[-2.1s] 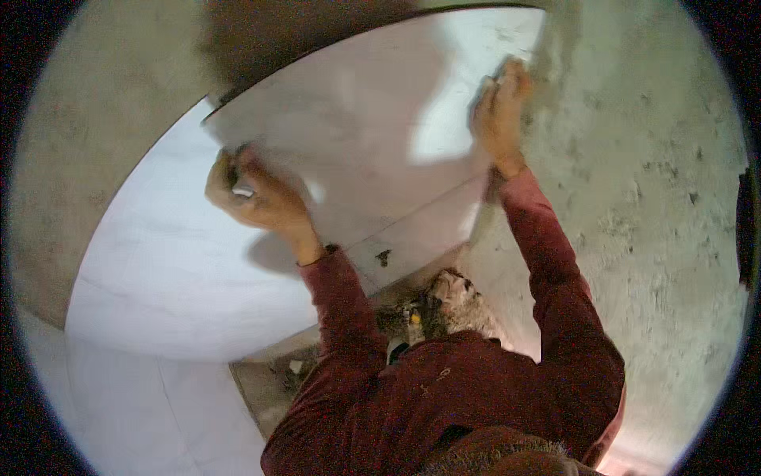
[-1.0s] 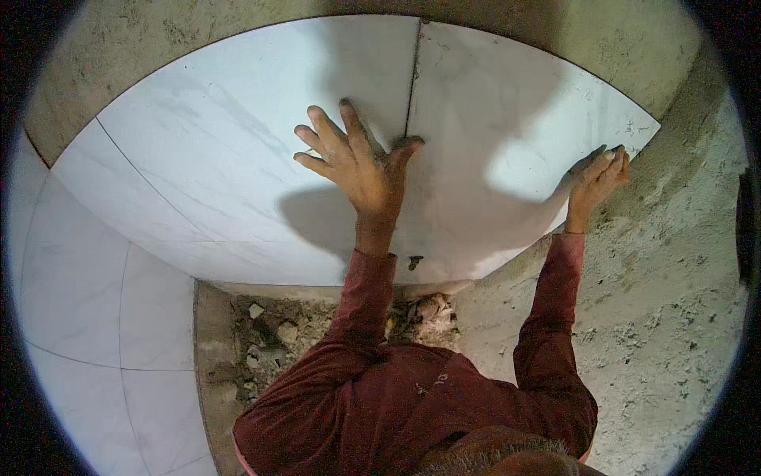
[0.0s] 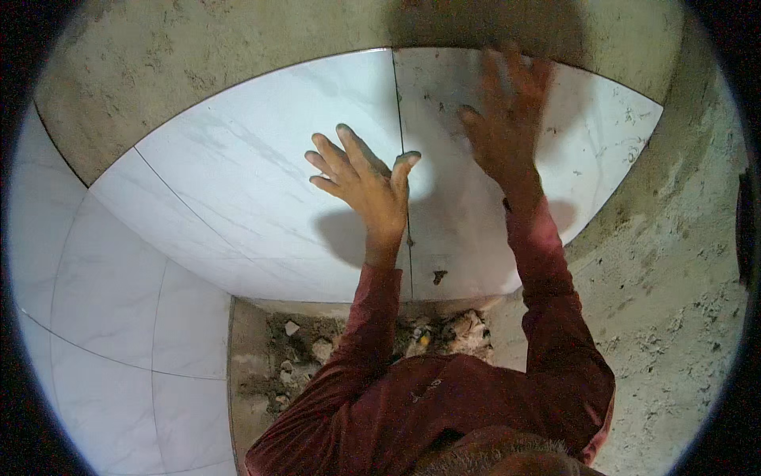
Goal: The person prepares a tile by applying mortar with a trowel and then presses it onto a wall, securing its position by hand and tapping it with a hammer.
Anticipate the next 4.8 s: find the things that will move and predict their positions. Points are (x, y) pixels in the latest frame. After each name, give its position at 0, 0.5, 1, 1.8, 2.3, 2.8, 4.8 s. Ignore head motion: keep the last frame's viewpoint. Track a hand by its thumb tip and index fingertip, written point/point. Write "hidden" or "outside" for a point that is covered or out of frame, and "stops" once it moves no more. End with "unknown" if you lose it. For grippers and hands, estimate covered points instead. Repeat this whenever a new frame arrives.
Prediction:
large white marble-look tile: (505, 167) (487, 146) (473, 144) (462, 139) stops
left hand: (420, 157)/(342, 130) (404, 158)/(330, 134) (379, 155)/(305, 132) (407, 258)/(408, 238) (370, 186)/(337, 143) (370, 172)/(325, 145) (423, 217)/(402, 196)
right hand: (465, 103)/(493, 53) (555, 118)/(590, 89) (588, 136)/(625, 123) (478, 416)/(488, 410) (523, 253)/(551, 242) (501, 209)/(529, 192) (464, 192)/(502, 183)

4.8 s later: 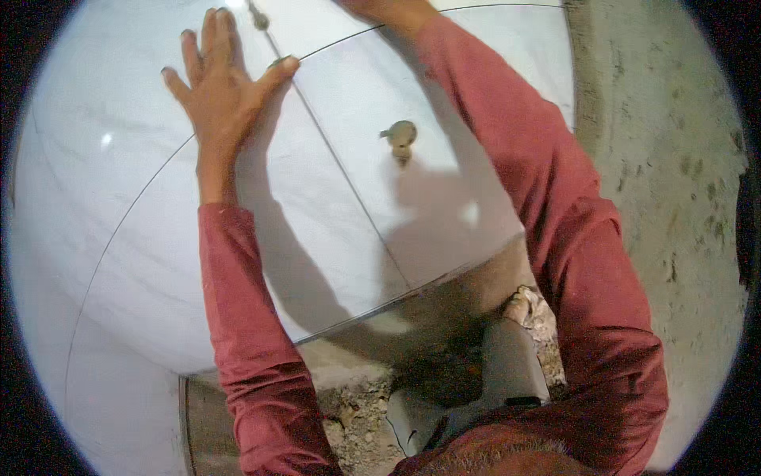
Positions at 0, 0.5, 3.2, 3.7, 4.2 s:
left hand: (298, 66)/(227, 13) (273, 80)/(216, 26) outside outside (344, 459)/(329, 452)

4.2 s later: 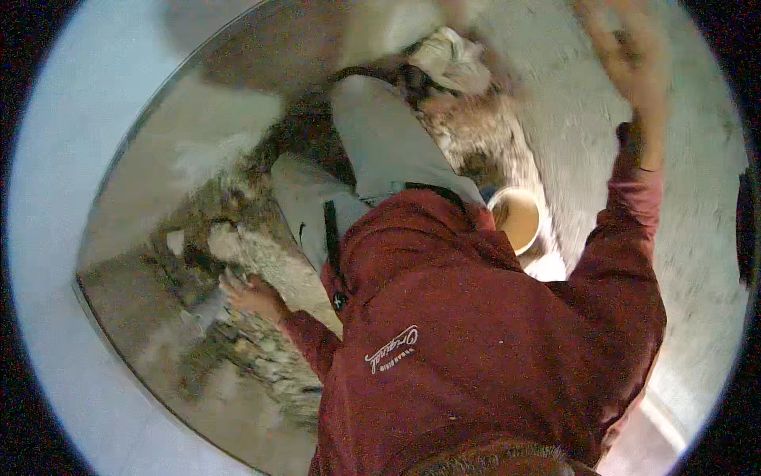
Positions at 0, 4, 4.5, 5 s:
right hand: (557, 46)/(555, 10) (421, 360)/(425, 361) (433, 353)/(440, 352) (457, 298)/(468, 295)

